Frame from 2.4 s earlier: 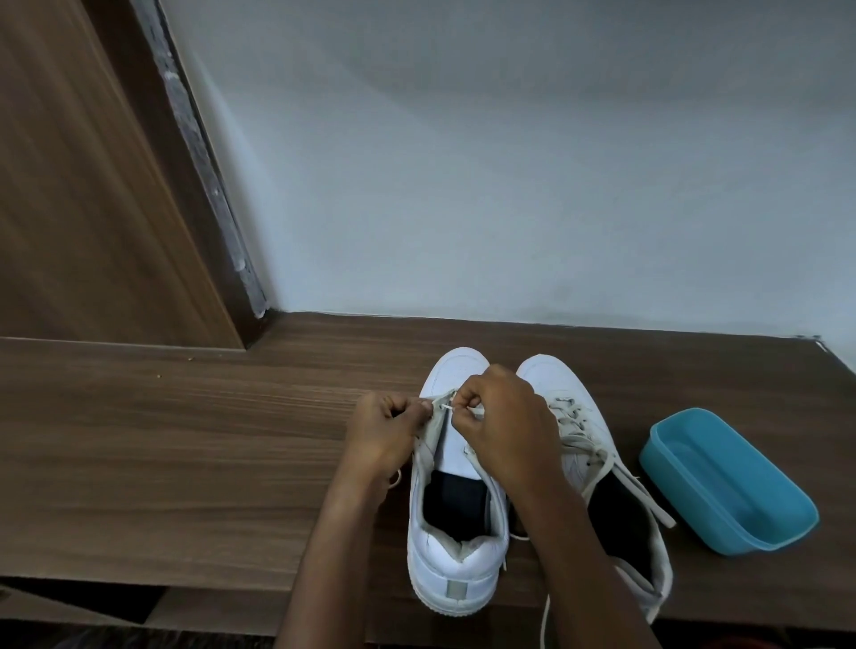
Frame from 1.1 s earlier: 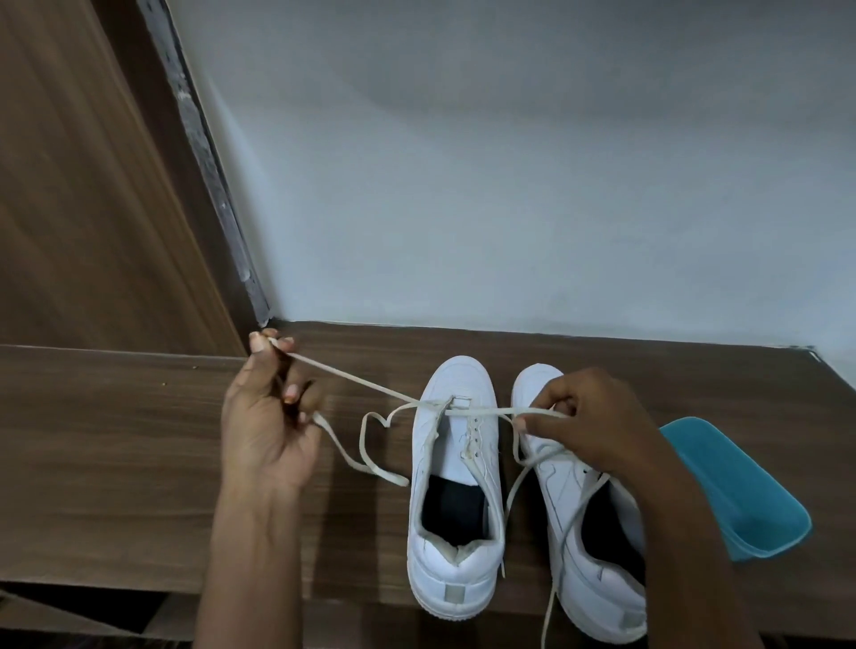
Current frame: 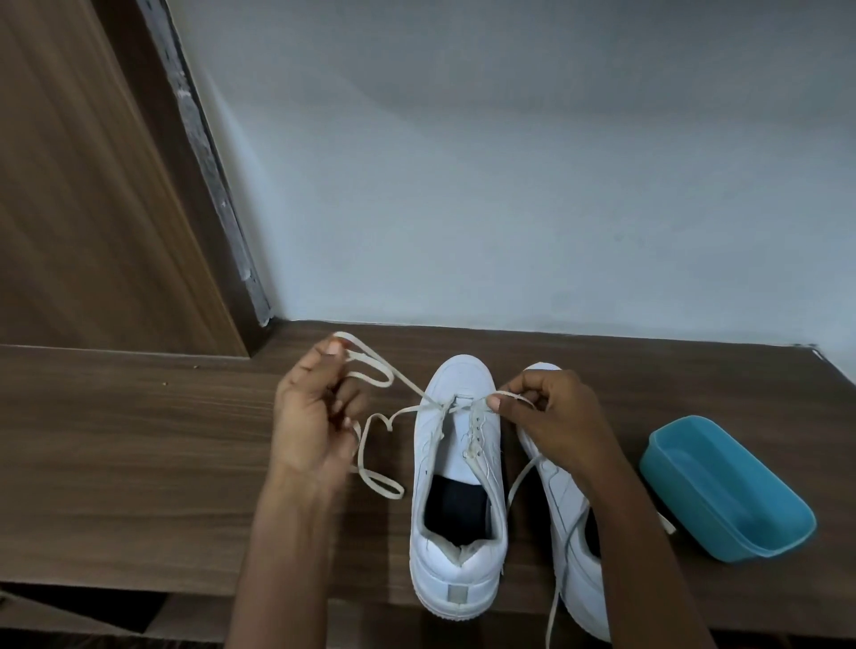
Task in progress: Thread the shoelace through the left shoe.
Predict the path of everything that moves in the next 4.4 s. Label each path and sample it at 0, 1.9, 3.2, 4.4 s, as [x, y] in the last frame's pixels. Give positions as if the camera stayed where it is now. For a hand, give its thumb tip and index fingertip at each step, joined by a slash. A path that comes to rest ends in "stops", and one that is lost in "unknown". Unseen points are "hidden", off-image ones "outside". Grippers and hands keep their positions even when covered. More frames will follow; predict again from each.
off-white shoelace: [408, 395] [388, 412] [427, 414] [414, 418]
left hand: [348, 351]/[342, 357] [387, 386]/[396, 398] [433, 420]/[441, 403] [408, 393]/[409, 435]
right hand: [490, 396]/[497, 403] [446, 398]/[472, 381] [465, 401]/[463, 407] [463, 398]/[474, 393]

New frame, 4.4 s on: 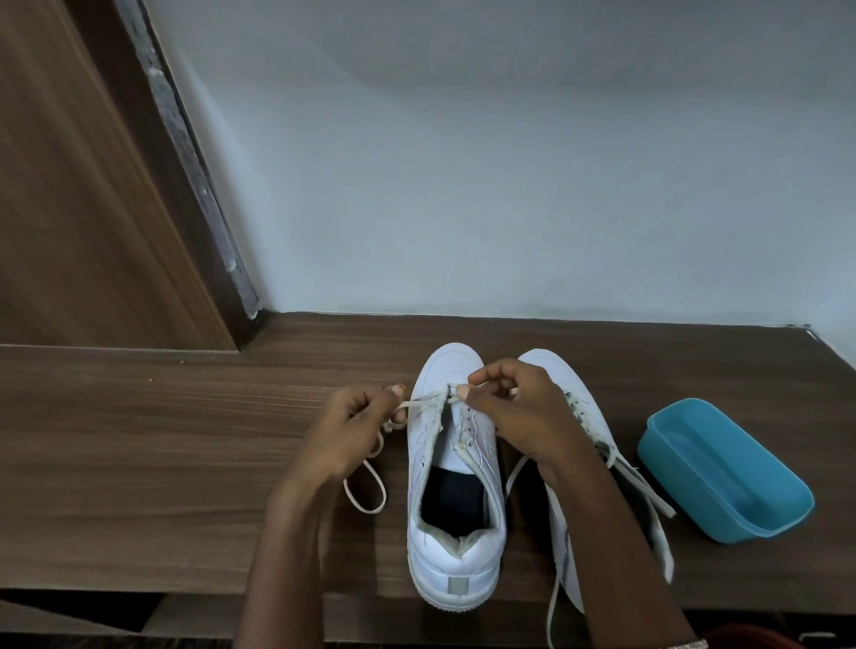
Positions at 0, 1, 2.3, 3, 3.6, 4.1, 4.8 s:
white sneaker: [455, 478] [455, 478] [456, 478] [459, 478] [460, 478] [458, 478] [474, 489]
off-white shoelace: [408, 408] [415, 413] [413, 395] [355, 443] [356, 446] [428, 409] [528, 398]
left hand: [401, 383]/[404, 425] [390, 374]/[418, 374] [443, 389]/[451, 382] [462, 398]/[465, 395] [471, 411]/[480, 409] [473, 411]/[464, 393] [513, 398]/[503, 395]
right hand: [458, 386]/[470, 381] [513, 359]/[495, 331] [445, 427]/[473, 397] [497, 417]/[486, 421] [496, 426]/[488, 413] [490, 408]/[490, 410] [668, 287]/[682, 277]

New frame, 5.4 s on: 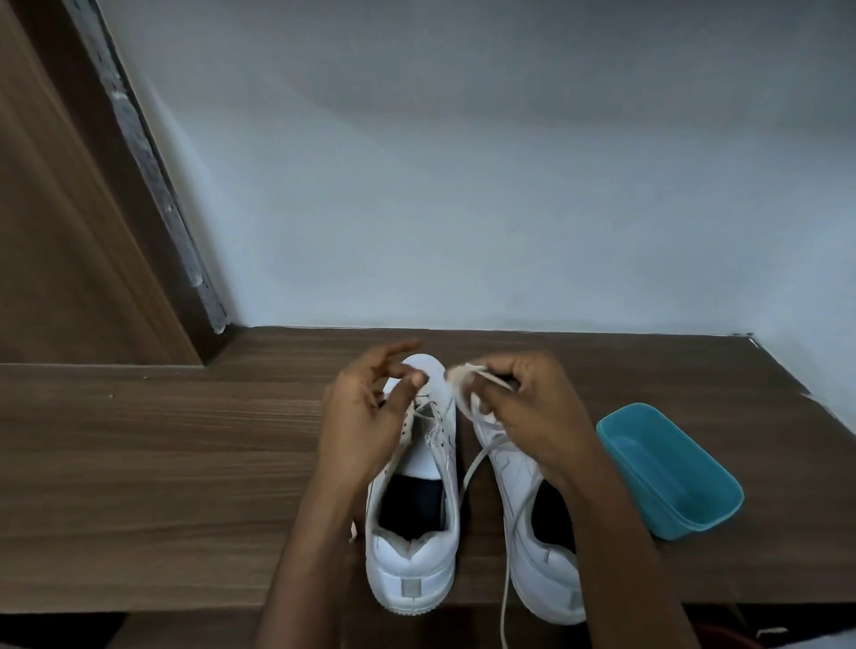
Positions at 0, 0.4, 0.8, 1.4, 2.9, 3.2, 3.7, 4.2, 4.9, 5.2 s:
white sneaker: [415, 484] [427, 490] [416, 488] [422, 473] stops
off-white shoelace: [463, 392] [509, 354] [471, 409] [465, 388] [442, 420] stops
left hand: [416, 375]/[421, 346] [472, 409]/[467, 405] [468, 394]/[472, 380] [422, 463]/[406, 398] [394, 390]/[393, 382] [403, 391]/[409, 377] [409, 398]/[419, 393] [418, 395]/[424, 395] [414, 397]/[422, 400] [424, 400]/[430, 400]
right hand: [460, 369]/[452, 381] [564, 310]/[540, 296] [441, 413]/[434, 403] [456, 364]/[447, 376] [465, 390]/[475, 394] [410, 385]/[437, 401] [452, 399]/[460, 430] [450, 396]/[451, 415] [447, 397]/[445, 419] [445, 399]/[440, 401]

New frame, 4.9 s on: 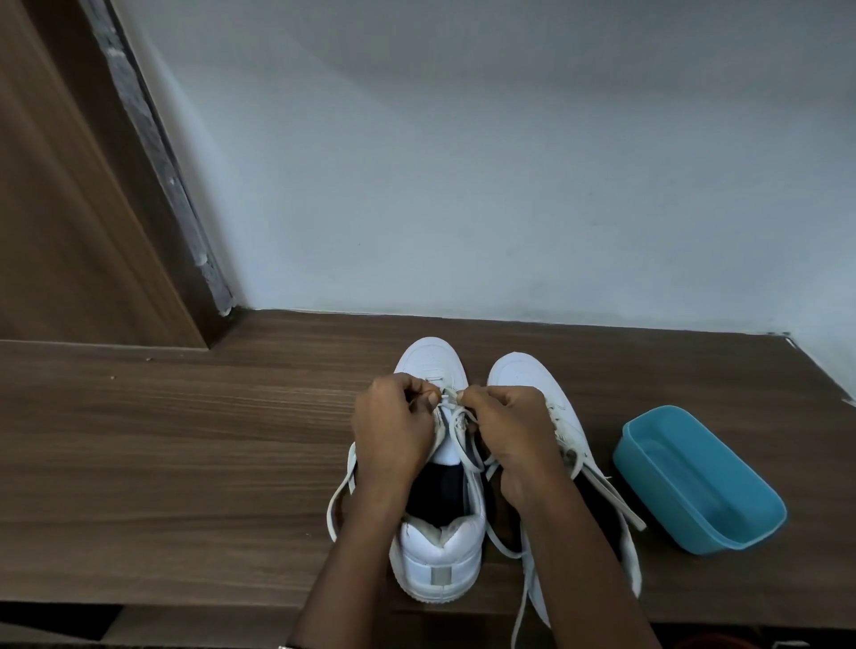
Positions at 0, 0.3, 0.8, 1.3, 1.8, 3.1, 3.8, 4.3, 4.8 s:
white sneaker: [439, 471] [440, 471] [434, 471] [434, 472] [447, 494] [447, 494] [435, 480] stops
off-white shoelace: [459, 420] [454, 423] [456, 410] [488, 378] [480, 396] [500, 390] [492, 379] [530, 350] [475, 397]
left hand: [427, 391]/[435, 395] [437, 395]/[444, 395] [386, 358]/[398, 354] [456, 391]/[454, 369] [470, 355]/[485, 352] [490, 352]/[508, 353] [457, 465]/[409, 352] [464, 429]/[396, 359] [446, 422]/[428, 379]
right hand: [463, 393]/[459, 416] [460, 394]/[454, 396] [490, 375]/[479, 377] [532, 310]/[530, 312] [474, 388]/[456, 380] [488, 387]/[492, 414] [475, 352]/[451, 375] [538, 320]/[533, 330] [461, 392]/[485, 415]

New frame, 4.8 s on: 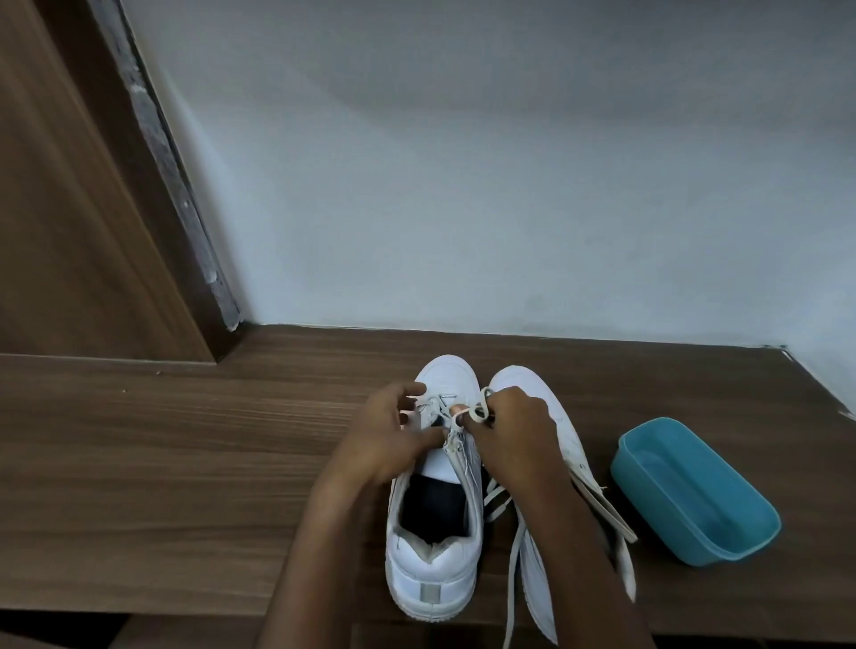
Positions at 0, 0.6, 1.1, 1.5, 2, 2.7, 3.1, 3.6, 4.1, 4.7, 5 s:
off-white shoelace: [473, 409] [489, 395] [496, 388] [495, 389] [496, 386] [499, 385] [494, 381] [492, 367] [460, 385] [458, 390] [448, 401]
left hand: [445, 433]/[428, 391] [424, 385]/[424, 424] [436, 400]/[435, 406] [438, 395]/[437, 417] [437, 406]/[454, 399] [448, 426]/[453, 400] [470, 400]/[471, 375] [430, 366]/[440, 366] [398, 375]/[399, 370] [450, 378]/[453, 361] [411, 359]/[422, 355]
right hand: [460, 404]/[484, 427] [482, 383]/[473, 395] [486, 371]/[469, 375] [483, 372]/[465, 373] [490, 370]/[479, 367] [493, 374]/[484, 368] [489, 362]/[474, 366] [515, 373]/[511, 359] [509, 383]/[500, 370] [484, 369]/[501, 368] [505, 362]/[510, 371]

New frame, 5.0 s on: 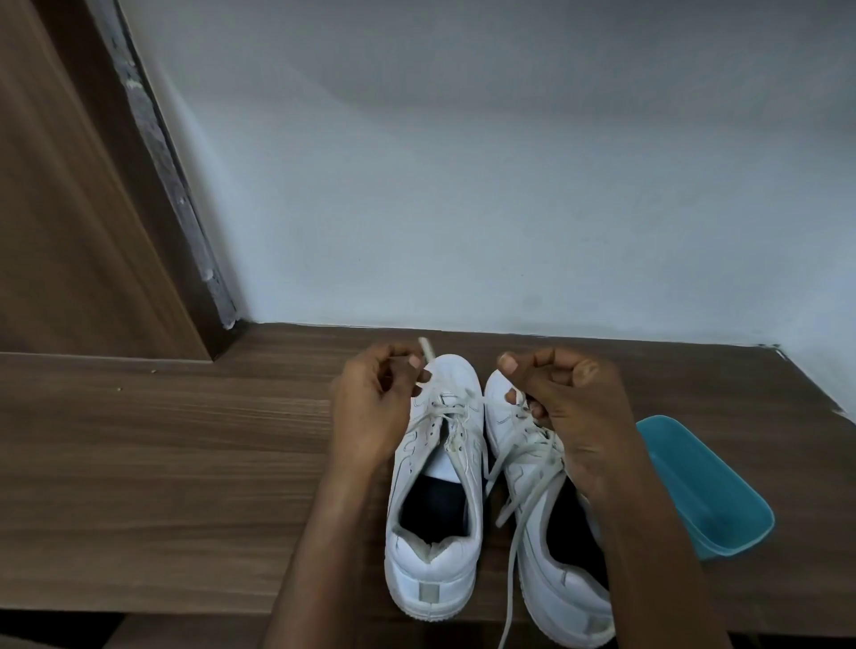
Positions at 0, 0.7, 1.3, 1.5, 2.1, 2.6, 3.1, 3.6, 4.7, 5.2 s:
off-white shoelace: [445, 399] [459, 393] [452, 385] [438, 398] [433, 392] [426, 391] [424, 393] [421, 392] [412, 401] [425, 403]
left hand: [409, 357]/[420, 353] [443, 441]/[433, 423] [417, 433]/[426, 427] [415, 434]/[424, 426] [413, 435]/[422, 427] [413, 436]/[422, 429] [413, 436]/[423, 429] [414, 436]/[422, 427] [411, 426]/[423, 428] [377, 359]/[390, 377]
right hand: [502, 359]/[507, 368] [486, 354]/[493, 369] [482, 350]/[469, 362] [451, 377]/[458, 400] [463, 391]/[461, 392] [447, 395]/[449, 398] [436, 405]/[438, 405] [433, 405]/[436, 405] [432, 420]/[431, 411] [469, 398]/[453, 366]

